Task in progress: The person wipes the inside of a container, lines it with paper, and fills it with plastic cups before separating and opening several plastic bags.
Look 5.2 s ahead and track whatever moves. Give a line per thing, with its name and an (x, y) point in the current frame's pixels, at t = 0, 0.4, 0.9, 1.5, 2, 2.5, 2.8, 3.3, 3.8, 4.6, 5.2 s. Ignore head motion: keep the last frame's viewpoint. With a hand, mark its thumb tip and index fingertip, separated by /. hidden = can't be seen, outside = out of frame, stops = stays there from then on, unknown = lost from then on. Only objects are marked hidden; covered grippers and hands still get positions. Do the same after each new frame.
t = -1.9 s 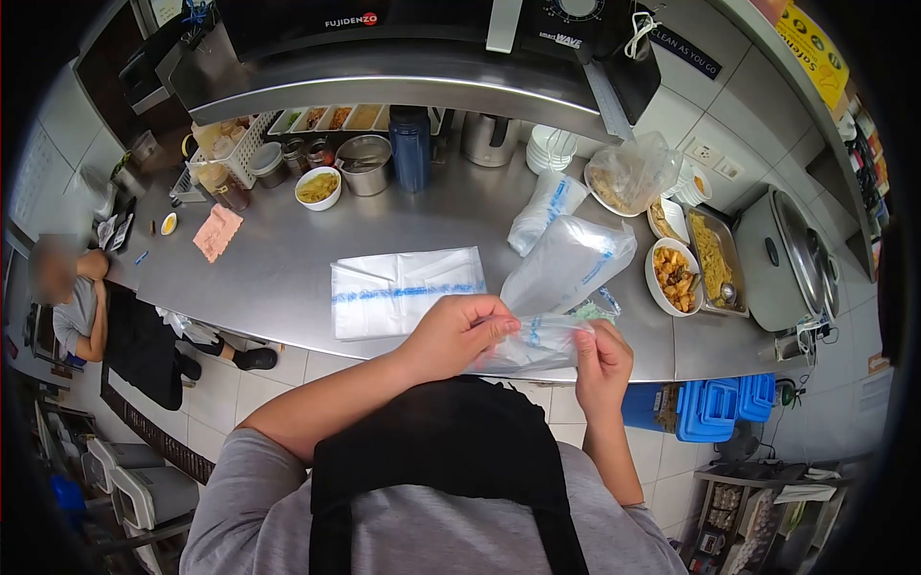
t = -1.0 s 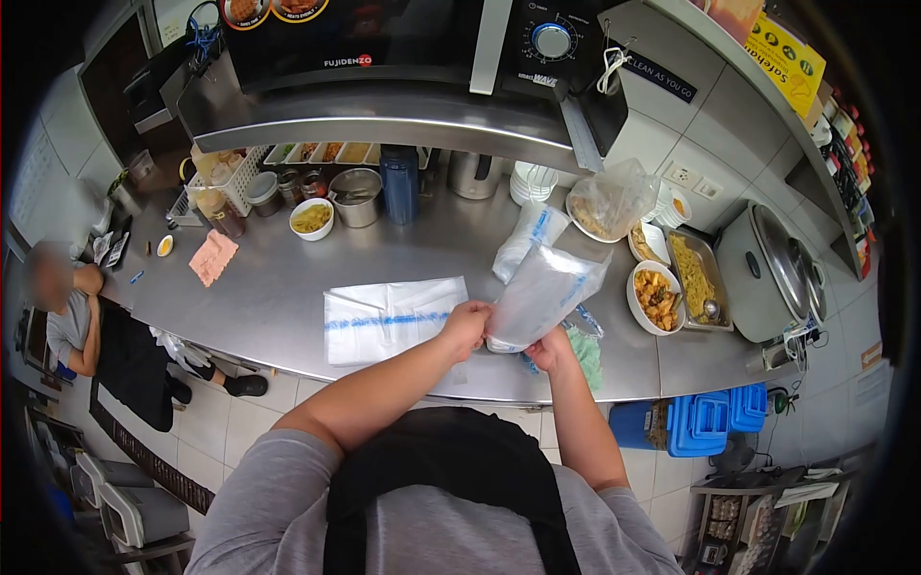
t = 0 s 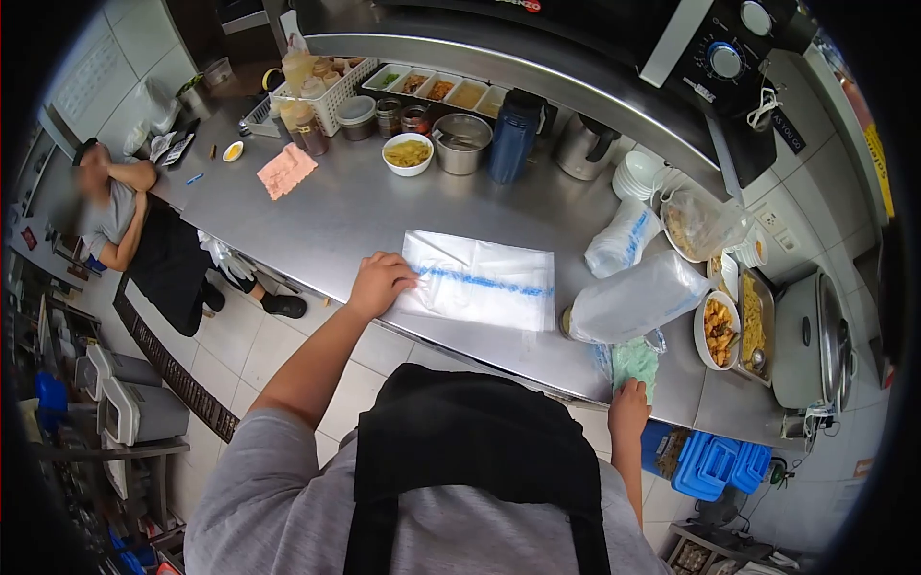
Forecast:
clear plastic bag with blue print: (478, 282) (483, 280) (490, 294) (465, 277) (478, 294) (517, 318) (563, 336) (650, 380) (713, 416) (655, 298) (660, 289)
clear plastic bag with blue print: hidden hidden hidden hidden hidden hidden hidden (511, 289) (511, 289) (511, 289) (518, 266)
left hand: (412, 284)/(414, 274) (475, 261)/(468, 256) (480, 289)/(486, 272) (414, 243)/(406, 194) (470, 266)/(471, 236) (504, 295)/(530, 262) (531, 296)/(567, 274) (601, 337)/(601, 338) (664, 334)/(667, 340) (581, 296)/(590, 295) (450, 216)/(440, 214)
right hand: (618, 385)/(628, 383) (509, 303)/(524, 271) (507, 278)/(520, 250) (542, 299)/(540, 287) (516, 283)/(513, 268) (531, 276)/(536, 280) (565, 286)/(568, 297) (656, 325)/(650, 332) (722, 332)/(706, 345) (621, 302)/(615, 299) (644, 385)/(650, 375)

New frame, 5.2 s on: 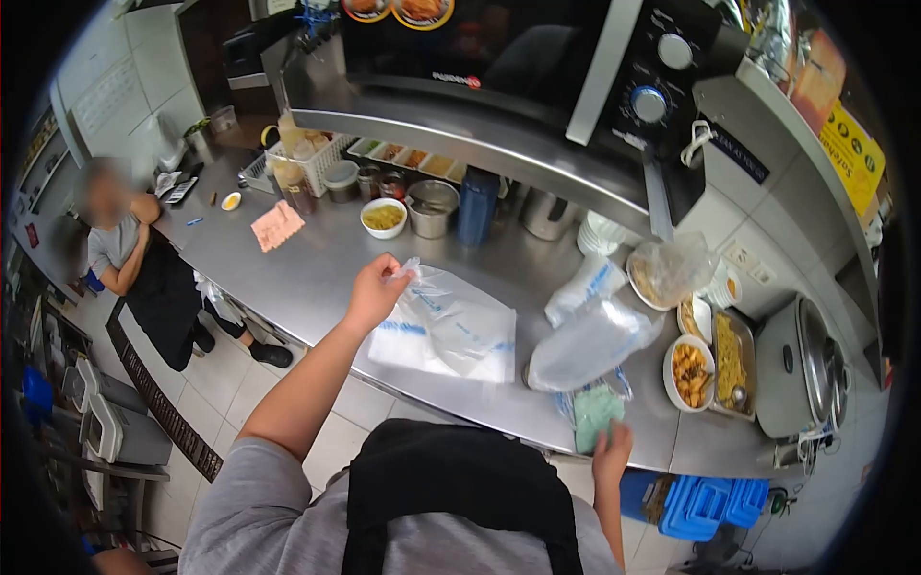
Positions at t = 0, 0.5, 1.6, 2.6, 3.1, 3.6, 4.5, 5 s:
clear plastic bag with blue print: (455, 316) (385, 303) (395, 395) (542, 431) (485, 520) (513, 484) (574, 325) (609, 458)
left hand: (410, 275)/(402, 273) (414, 283)/(405, 270) (440, 365)/(447, 358) (560, 322)/(565, 316) (543, 482)/(556, 471) (571, 411)/(580, 406) (570, 319)/(578, 297) (587, 380)/(606, 361)
right hand: (607, 430)/(612, 420) (681, 386)/(689, 388) (470, 348)/(475, 349) (644, 335)/(651, 335) (626, 391)/(637, 354) (589, 391)/(601, 355) (620, 286)/(609, 287) (691, 348)/(672, 352)

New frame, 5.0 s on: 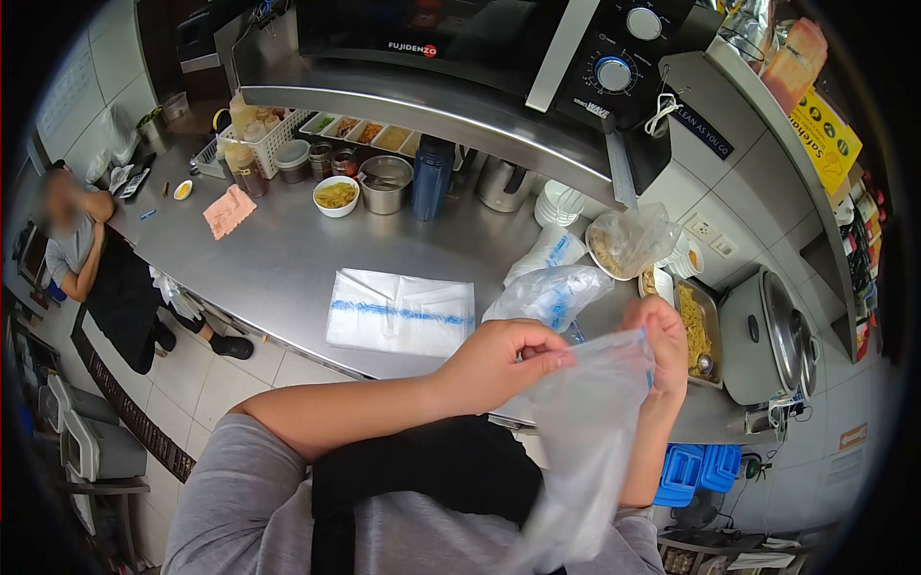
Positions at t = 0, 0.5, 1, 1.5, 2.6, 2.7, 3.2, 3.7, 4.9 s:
clear plastic bag with blue print: (587, 431) (578, 335) (544, 313) (545, 307) (545, 307) (545, 307) (545, 307) (545, 307) hidden
clear plastic bag with blue print: (401, 313) (401, 313) (401, 313) (401, 313) (370, 276) (375, 286) (410, 322) (443, 366) (522, 310)
left hand: (555, 351)/(574, 331) (509, 281)/(520, 290) (486, 321)/(491, 325) (377, 304)/(371, 281) (307, 229)/(306, 236) (315, 227)/(307, 221) (372, 286)/(381, 274) (433, 330)/(442, 313) (495, 313)/(501, 314)
right hand: (662, 315)/(643, 320) (561, 273)/(551, 272) (530, 307)/(522, 308) (561, 366)/(563, 359) (416, 306)/(423, 287) (409, 299)/(412, 281) (420, 309)/(433, 282) (474, 333)/(467, 327) (533, 317)/(527, 316)

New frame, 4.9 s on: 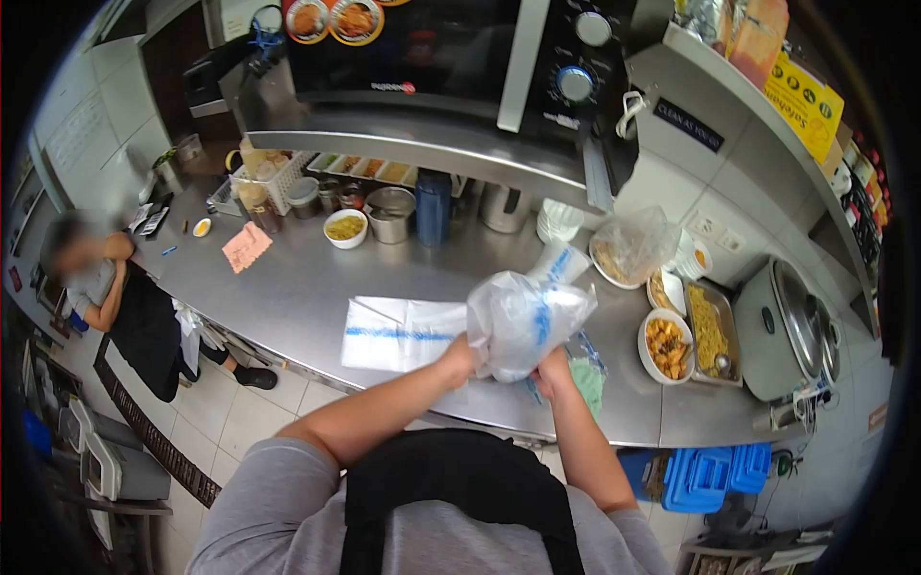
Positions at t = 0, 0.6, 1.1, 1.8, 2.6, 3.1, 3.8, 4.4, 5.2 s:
clear plastic bag with blue print: (404, 333) (404, 333) (413, 349) (464, 460) (560, 484) (585, 372) (532, 322) (535, 308) (535, 308)
clear plastic bag with blue print: hidden hidden hidden (406, 336) (406, 336) (406, 336) (406, 336) (406, 336) (402, 390)
left hand: (496, 328)/(504, 329) (488, 337)/(491, 330) (397, 288)/(391, 280) (512, 385)/(503, 357) (543, 391)/(549, 395) (509, 265)/(522, 270) (484, 330)/(493, 339) (439, 336)/(436, 333) (373, 393)/(393, 362)
right hand: (535, 329)/(530, 329) (538, 328)/(530, 333) (658, 385)/(652, 383) (522, 374)/(529, 361) (592, 379)/(582, 392) (591, 272)/(581, 279) (530, 327)/(521, 333) (595, 413)/(593, 410) (443, 362)/(442, 354)

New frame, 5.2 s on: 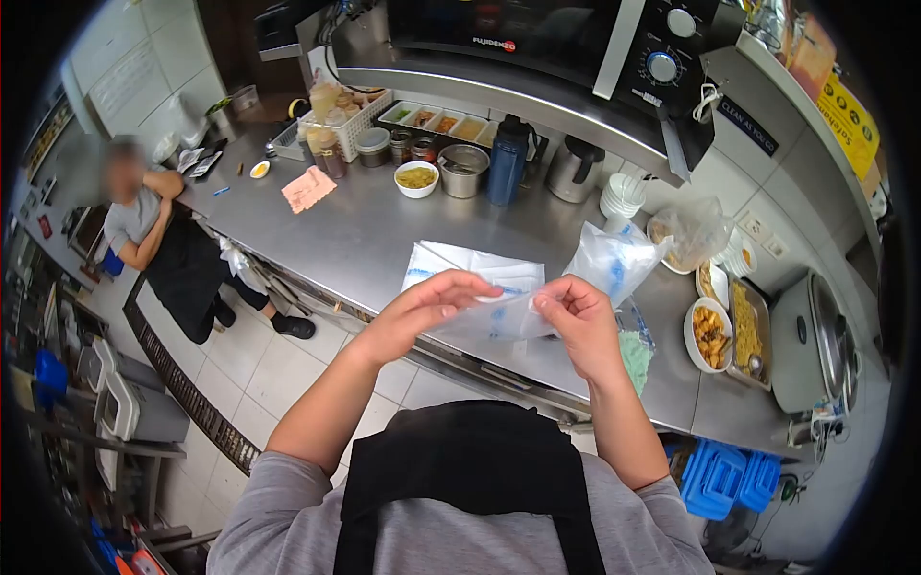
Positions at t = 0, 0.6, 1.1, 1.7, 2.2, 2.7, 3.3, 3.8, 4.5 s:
clear plastic bag with blue print: (492, 319) (636, 359) (663, 346) (583, 280) (589, 280) (612, 278) (612, 278) (612, 278) hidden
clear plastic bag with blue print: hidden (525, 290) (525, 290) (525, 290) (525, 290) (544, 330) (601, 414) (596, 407) (653, 325)
left hand: (469, 315)/(489, 288) (631, 335)/(643, 317) (630, 299)/(636, 298) (561, 283)/(557, 277) (583, 289)/(577, 283) (510, 304)/(507, 298) (573, 372)/(559, 361) (585, 389)/(572, 386) (586, 234)/(591, 236)
right hand: (537, 294)/(535, 287) (644, 330)/(649, 347) (718, 296)/(709, 300) (590, 295)/(585, 293) (591, 290)/(585, 290) (652, 324)/(649, 322) (580, 368)/(586, 358) (596, 360)/(596, 365) (644, 235)/(638, 234)

